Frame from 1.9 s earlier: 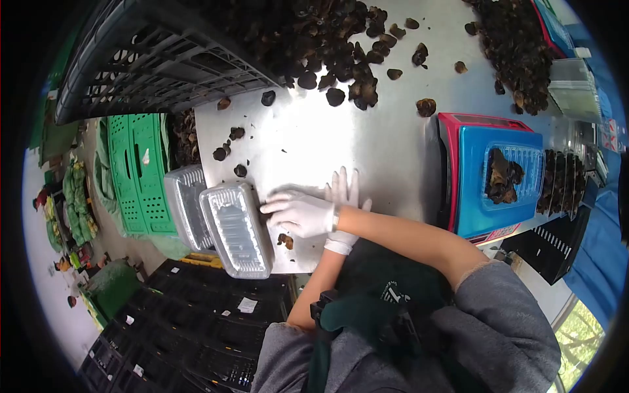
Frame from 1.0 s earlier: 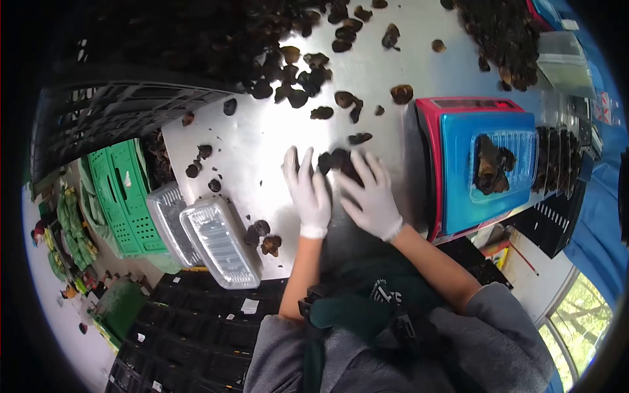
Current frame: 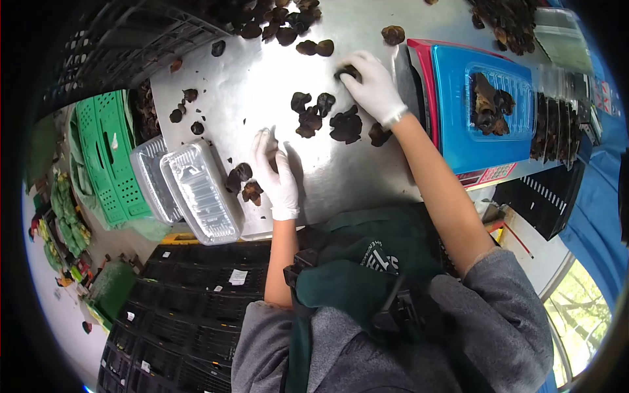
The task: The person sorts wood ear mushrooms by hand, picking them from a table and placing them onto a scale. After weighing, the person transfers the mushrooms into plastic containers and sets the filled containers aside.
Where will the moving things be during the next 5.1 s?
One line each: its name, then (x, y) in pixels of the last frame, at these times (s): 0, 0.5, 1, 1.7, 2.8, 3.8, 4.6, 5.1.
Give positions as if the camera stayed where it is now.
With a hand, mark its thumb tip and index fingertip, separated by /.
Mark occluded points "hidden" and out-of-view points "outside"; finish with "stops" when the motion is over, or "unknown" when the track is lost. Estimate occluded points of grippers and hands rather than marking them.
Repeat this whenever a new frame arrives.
handful of wood ear mushrooms: (332, 120) (344, 121) (384, 141) (513, 103) (509, 115) (513, 120) (549, 152) (554, 170)
left hand: (280, 151)/(269, 131) (317, 133)/(313, 86) (368, 153)/(382, 119) (413, 101)/(404, 64) (483, 116)/(497, 101) (486, 123)/(494, 112) (526, 171)/(527, 146) (520, 170)/(543, 157)
right hand: (349, 68)/(345, 56) (379, 143)/(388, 89) (395, 154)/(397, 122) (496, 132)/(507, 106) (496, 135)/(506, 126) (508, 135)/(512, 123) (541, 161)/(551, 137) (552, 171)/(551, 137)

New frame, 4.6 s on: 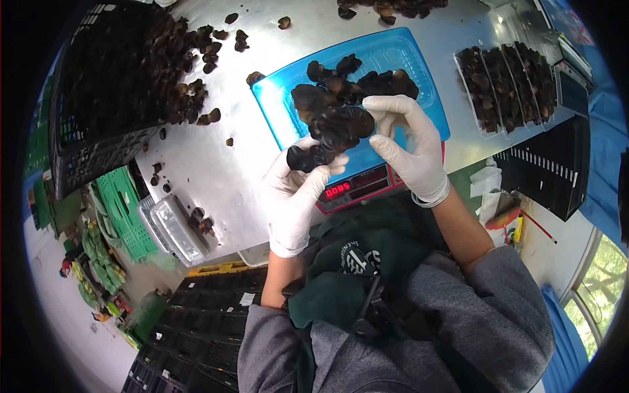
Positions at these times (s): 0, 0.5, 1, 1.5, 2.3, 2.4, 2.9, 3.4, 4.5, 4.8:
handful of wood ear mushrooms: (334, 134) (373, 150) (402, 58) (407, 65) hidden hidden hidden hidden hidden hidden
handful of small wood ear mushrooms: hidden hidden hidden hidden hidden hidden (204, 101) (204, 101) (204, 101) (229, 147)
left hand: (329, 170)/(317, 140) (348, 167)/(342, 142) (325, 113)/(313, 79) (325, 143)/(324, 142) (339, 115)/(304, 76) (346, 107)/(313, 67) (277, 135)/(259, 112) (230, 126)/(209, 116) (201, 171)/(190, 159) (207, 166)/(202, 143)
right hand: (364, 145)/(364, 104) (392, 150)/(373, 103) (421, 44)/(419, 31) (418, 53)/(418, 41) (357, 105)/(344, 77) (354, 100)/(342, 72) (201, 145)/(191, 132) (202, 95)/(204, 87) (209, 125)/(209, 116) (205, 142)/(206, 139)

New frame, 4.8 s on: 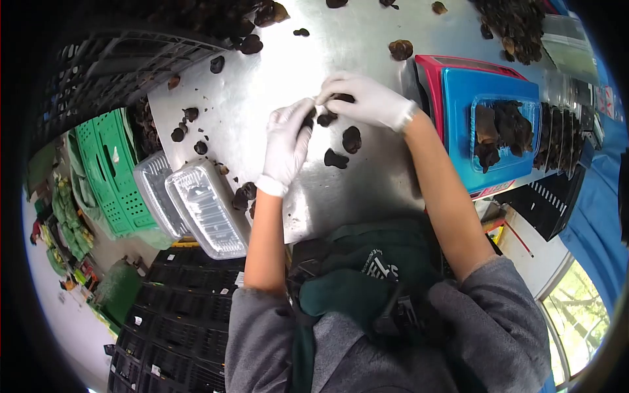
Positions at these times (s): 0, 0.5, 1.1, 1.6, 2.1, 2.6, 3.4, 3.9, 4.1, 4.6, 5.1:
handful of small wood ear mushrooms: (322, 111) (342, 131) (378, 132) (535, 134) (550, 142) hidden hidden hidden hidden hidden hidden
round brown wood ear mushroom: (400, 49) (400, 49) (400, 49) (400, 49) (400, 49) (384, 69) hidden hidden hidden hidden hidden
heap of wood ear mushrooms: hidden hidden hidden hidden hidden hidden hidden (307, 18) (305, 37) (333, 98) (347, 163)
large flat wood ear mushroom: hidden hidden hidden hidden hidden hidden hidden hidden hidden (334, 81) (335, 97)
left hand: (304, 131)/(311, 96) (347, 174)/(306, 127) (382, 154)/(392, 110) (513, 148)/(534, 120) (416, 154)/(427, 134) (397, 173)/(402, 153) (320, 115)/(290, 92) (291, 84)/(263, 67) (294, 59)/(272, 35) (309, 142)/(296, 121) (332, 183)/(327, 157)
right hand: (328, 98)/(321, 93) (354, 156)/(344, 93) (395, 149)/(395, 120) (528, 146)/(543, 114) (515, 167)/(517, 152) (387, 84)/(374, 71) (283, 4)/outside outside (318, 57)/(322, 30) (340, 97)/(348, 74) (362, 176)/(360, 156)

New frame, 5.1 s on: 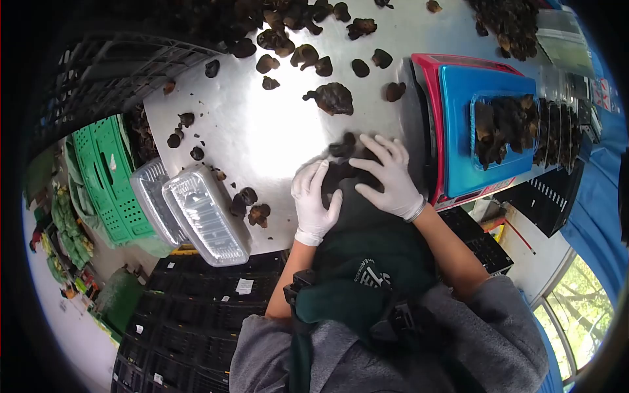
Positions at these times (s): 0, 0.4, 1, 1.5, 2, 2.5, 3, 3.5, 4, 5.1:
heap of wood ear mushrooms: (346, 165) (348, 179) (348, 179) (348, 179) (348, 179) (348, 179) (348, 179) (348, 179) (348, 179) (343, 166)
large flat wood ear mushroom: (332, 98) (339, 98) (332, 139) (332, 139) (332, 139) (332, 139) (332, 139) (332, 139) (332, 139) hidden
left hand: (331, 186)/(325, 160) (308, 109)/(304, 92) (262, 160)/(242, 141) (298, 148)/(296, 133) (301, 107)/(300, 95) (313, 134)/(310, 117) (272, 95)/(255, 75) (290, 90)/(264, 63) (253, 81)/(224, 67) (339, 179)/(333, 137)
right hand: (362, 178)/(359, 158) (337, 106)/(336, 86) (386, 139)/(385, 117) (360, 77)/(363, 53) (313, 66)/(311, 48) (307, 84)/(304, 69) (298, 26)/(289, 4) (277, 37)/(271, 24) (318, 47)/(318, 22) (354, 178)/(341, 139)

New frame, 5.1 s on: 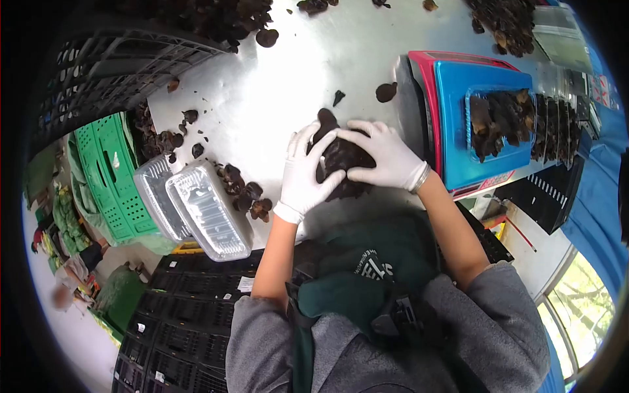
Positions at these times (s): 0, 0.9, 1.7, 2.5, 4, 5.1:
heap of wood ear mushrooms: (343, 160) (337, 147) (348, 141) (351, 143) (368, 152) (368, 152)
left hand: (339, 172)/(333, 132) (345, 165)/(345, 131) (350, 166)/(333, 136) (354, 159)/(332, 135) (507, 130)/(512, 122) (499, 132)/(500, 93)
right hand: (353, 171)/(341, 134) (361, 155)/(355, 133) (481, 164)/(496, 140) (354, 170)/(355, 135) (537, 150)/(538, 144) (531, 117)/(536, 96)

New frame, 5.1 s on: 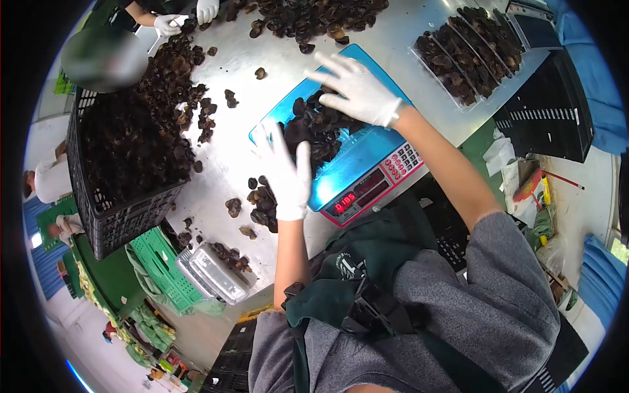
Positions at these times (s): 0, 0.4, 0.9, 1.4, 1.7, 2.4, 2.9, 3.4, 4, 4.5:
clear plastic tray of mushrooms: (324, 126) (324, 126) (344, 118) (442, 84) (421, 91) (418, 85) stops
empty clear plastic tray: (218, 273) (218, 273) (218, 273) (218, 273) (218, 273) (218, 273) (218, 273) (215, 271) (210, 278) (333, 167)
left hand: (303, 145)/(272, 124) (326, 152)/(309, 114) (289, 154)/(287, 143) (386, 48)/(385, 47) (382, 56)/(384, 55) (386, 48)/(384, 48) (221, 192)/(217, 186) (226, 269)/(224, 270) (211, 281)/(212, 282) (329, 190)/(329, 184)
right hand: (329, 99)/(318, 77) (347, 110)/(339, 94) (403, 101)/(403, 99) (471, 128)/(477, 129) (445, 134)/(449, 137) (440, 123)/(442, 129) (449, 131)/(445, 133) (409, 143)/(405, 146) (367, 171)/(363, 173) (349, 178)/(335, 157)

